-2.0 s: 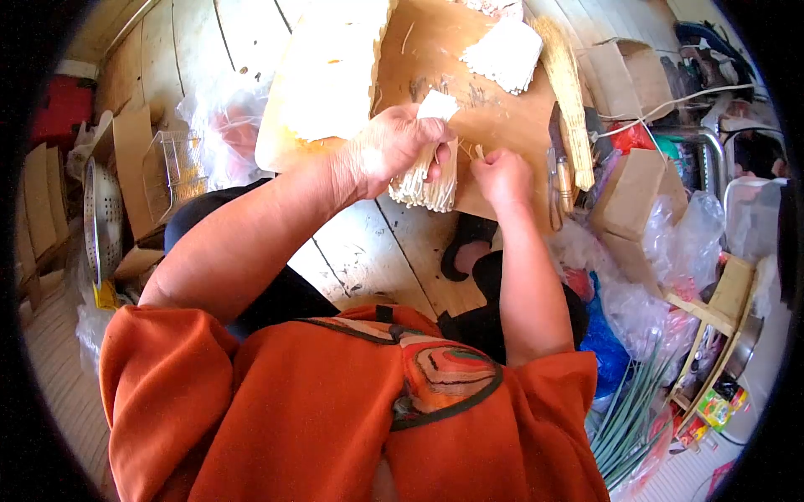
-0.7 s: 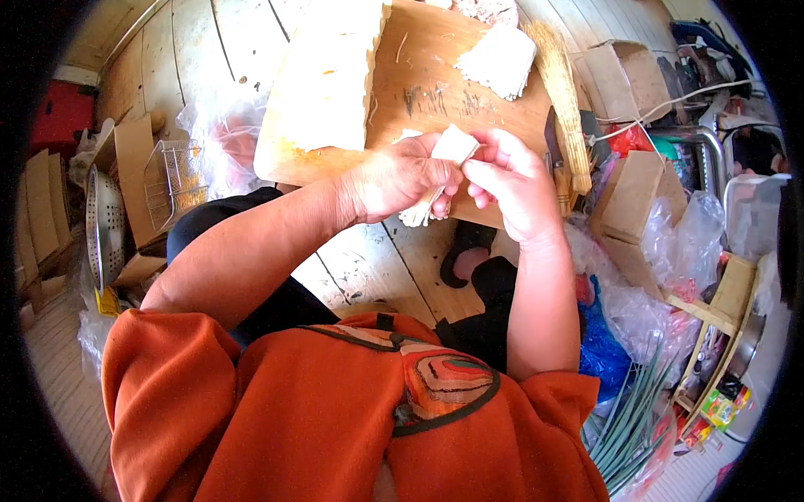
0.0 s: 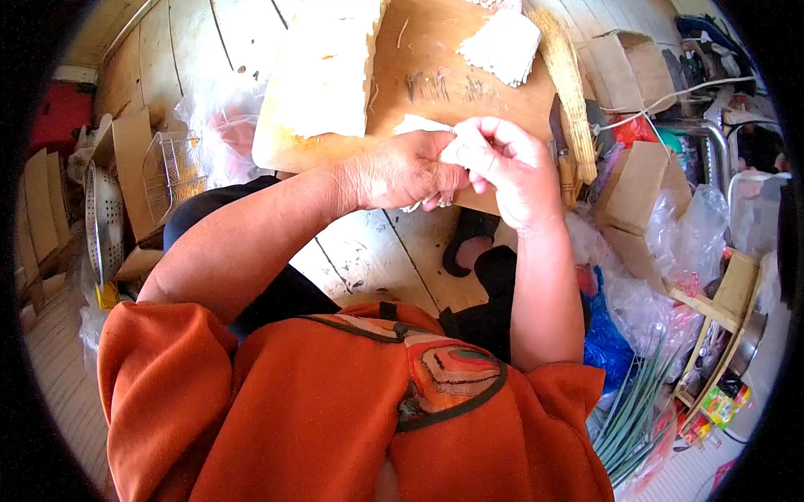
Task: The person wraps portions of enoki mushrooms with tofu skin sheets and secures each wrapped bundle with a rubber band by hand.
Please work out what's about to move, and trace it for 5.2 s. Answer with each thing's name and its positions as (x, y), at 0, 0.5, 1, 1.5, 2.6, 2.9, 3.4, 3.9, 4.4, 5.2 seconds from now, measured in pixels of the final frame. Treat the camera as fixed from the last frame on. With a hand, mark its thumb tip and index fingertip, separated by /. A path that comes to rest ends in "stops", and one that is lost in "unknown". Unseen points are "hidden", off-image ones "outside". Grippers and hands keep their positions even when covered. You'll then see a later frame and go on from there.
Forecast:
small bundle of pale strips: (457, 156) (398, 90) (431, 146) (438, 145) (447, 140) (448, 161) (450, 165) (435, 120) (440, 133) (441, 121)
left hand: (472, 186)/(472, 180) (422, 79)/(426, 99) (429, 160)/(420, 149) (449, 152)/(444, 149) (469, 157)/(471, 160) (468, 167)/(464, 178) (477, 183)/(465, 189) (464, 128)/(454, 135) (468, 150)/(464, 149) (465, 139)/(458, 143)
right hand: (463, 146)/(458, 134) (461, 147)/(461, 150) (447, 167)/(452, 167) (457, 166)/(460, 168) (458, 176)/(450, 164) (475, 164)/(480, 134) (486, 171)/(477, 123) (523, 174)/(527, 179) (511, 159)/(513, 166) (488, 151)/(461, 151)

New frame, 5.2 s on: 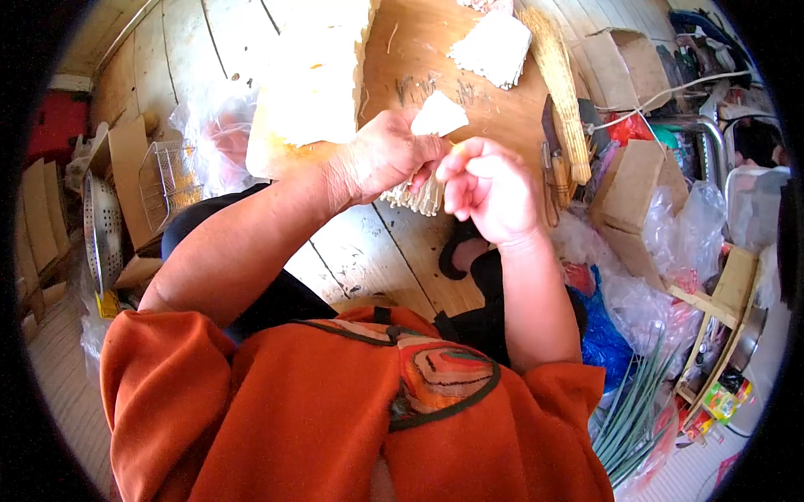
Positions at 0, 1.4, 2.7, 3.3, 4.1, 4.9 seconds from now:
small bundle of pale strips: (430, 128) (440, 174) (319, 146) (331, 152) (310, 152) (310, 152)
large bunch of pale strips: (416, 188) hidden (408, 170) (408, 169) (418, 168) (420, 167)
yellow rubber band: (457, 148) (425, 176) hidden hidden hidden hidden
left hand: (453, 146)/(447, 149) (438, 210)/(448, 145) (311, 149)/(318, 133) (322, 164)/(324, 139) (396, 172)/(388, 157) (395, 184)/(405, 170)
right hand: (476, 157)/(450, 158) (432, 188)/(432, 158) (429, 167)/(426, 144) (445, 171)/(441, 147) (427, 181)/(455, 185) (462, 162)/(462, 175)

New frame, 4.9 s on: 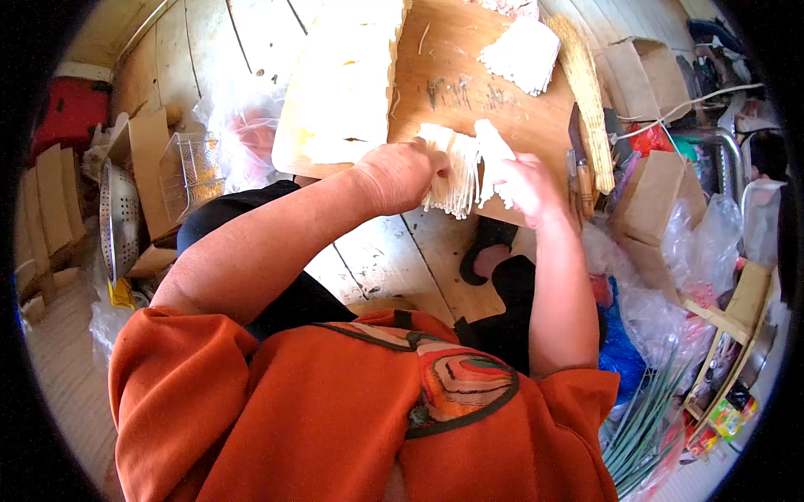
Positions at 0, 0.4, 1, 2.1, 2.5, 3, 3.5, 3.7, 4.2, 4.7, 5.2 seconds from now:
small bundle of pale strips: (495, 161) (500, 156) (431, 144) (451, 145) (460, 161) (454, 175) (476, 176) (477, 174) (409, 102) (428, 152) (421, 148)
left hand: (426, 186)/(436, 172) (491, 139)/(461, 133) (447, 150)/(453, 136) (466, 160)/(469, 144) (469, 173)/(490, 146) (472, 208)/(489, 191) (483, 213)/(502, 179) (501, 209)/(499, 192) (438, 73)/(434, 97) (448, 160)/(441, 154) (441, 155)/(435, 158)
right hand: (493, 167)/(492, 179) (494, 166)/(483, 164) (479, 179)/(492, 174) (506, 159)/(502, 159) (503, 155)/(497, 140) (488, 166)/(488, 135) (489, 179)/(482, 153) (487, 174)/(483, 147) (479, 163)/(478, 160) (444, 177)/(461, 181) (489, 161)/(487, 165)

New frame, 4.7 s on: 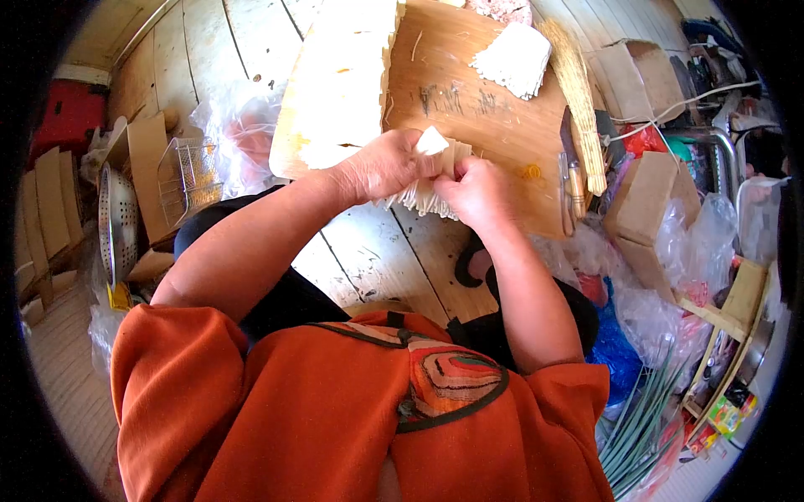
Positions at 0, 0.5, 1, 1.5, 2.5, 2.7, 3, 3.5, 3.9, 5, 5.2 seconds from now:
small bundle of pale strips: (421, 157) (413, 153) (443, 158) (434, 157) (448, 164) (452, 173) (456, 194) (476, 192) (476, 196) (458, 144) (462, 147)
left hand: (440, 164)/(433, 158) (434, 159)/(428, 162) (467, 146)/(470, 156) (461, 150)/(464, 147) (485, 169)/(483, 163) (489, 185)/(487, 178) (488, 222)/(487, 212) (490, 233)/(489, 211) (495, 221)/(483, 224) (483, 162)/(476, 160) (493, 166)/(487, 165)
right hand: (437, 181)/(454, 185) (480, 165)/(478, 169) (469, 169)/(470, 171) (451, 170)/(450, 169) (494, 152)/(490, 140) (486, 159)/(487, 153) (487, 181)/(490, 149) (486, 196)/(482, 179) (496, 189)/(487, 159) (535, 172)/(533, 175) (492, 168)/(493, 166)

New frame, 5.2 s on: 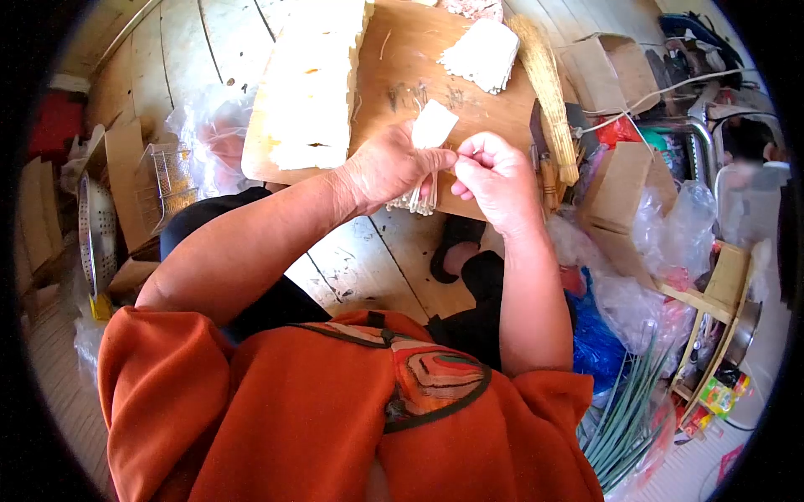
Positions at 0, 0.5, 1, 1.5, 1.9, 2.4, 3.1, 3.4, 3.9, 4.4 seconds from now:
small bundle of pale strips: (426, 141) (416, 126) (420, 155) (427, 174) (416, 173) (383, 138) (320, 182) (319, 174) (324, 170) (316, 169)
yellow rubber band: (457, 156) (447, 147) (430, 163) (415, 177) (407, 176) hidden hidden hidden hidden hidden
left hand: (456, 158)/(452, 158) (435, 148)/(430, 140) (437, 175)/(429, 176) (428, 206)/(421, 171) (426, 201)/(418, 162) (379, 166)/(391, 126) (307, 192)/(316, 166) (306, 176)/(309, 154) (306, 173)/(309, 162) (351, 168)/(339, 155)
right hand: (457, 160)/(458, 159) (480, 153)/(466, 155) (430, 156)/(445, 121) (420, 182)/(426, 157) (427, 165)/(424, 154) (433, 202)/(432, 200) (392, 268)/(382, 243) (394, 264)/(385, 241) (410, 249)/(415, 248) (425, 182)/(424, 177)

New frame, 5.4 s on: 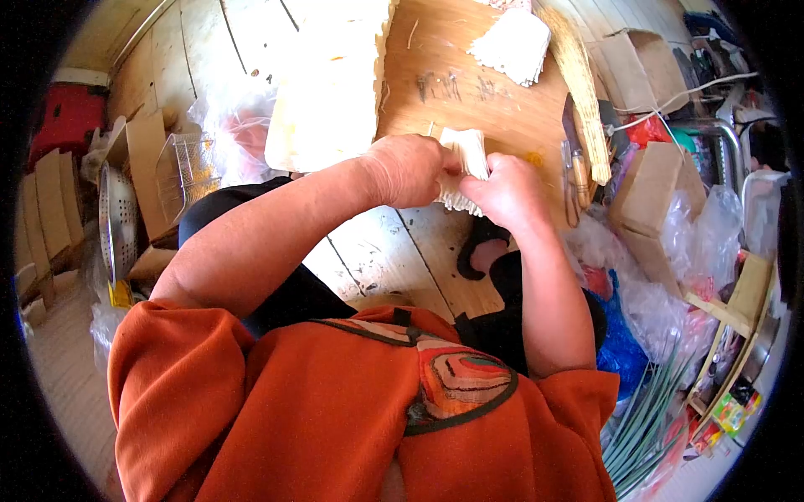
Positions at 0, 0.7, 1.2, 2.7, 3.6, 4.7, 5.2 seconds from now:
small bundle of pale strips: (471, 161) (466, 145) (473, 156) (460, 123) (447, 119) (435, 139) (434, 140)
left hand: (430, 184)/(449, 172) (491, 159)/(476, 152) (481, 179)/(481, 157) (479, 134)/(484, 132) (466, 128)/(467, 122) (455, 152)/(456, 146) (456, 161)/(454, 150)
right hand: (469, 181)/(487, 177) (454, 174)/(452, 161) (469, 164)/(477, 132) (530, 113)/(513, 108) (478, 144)/(481, 147) (489, 166)/(493, 152) (477, 169)/(476, 158)

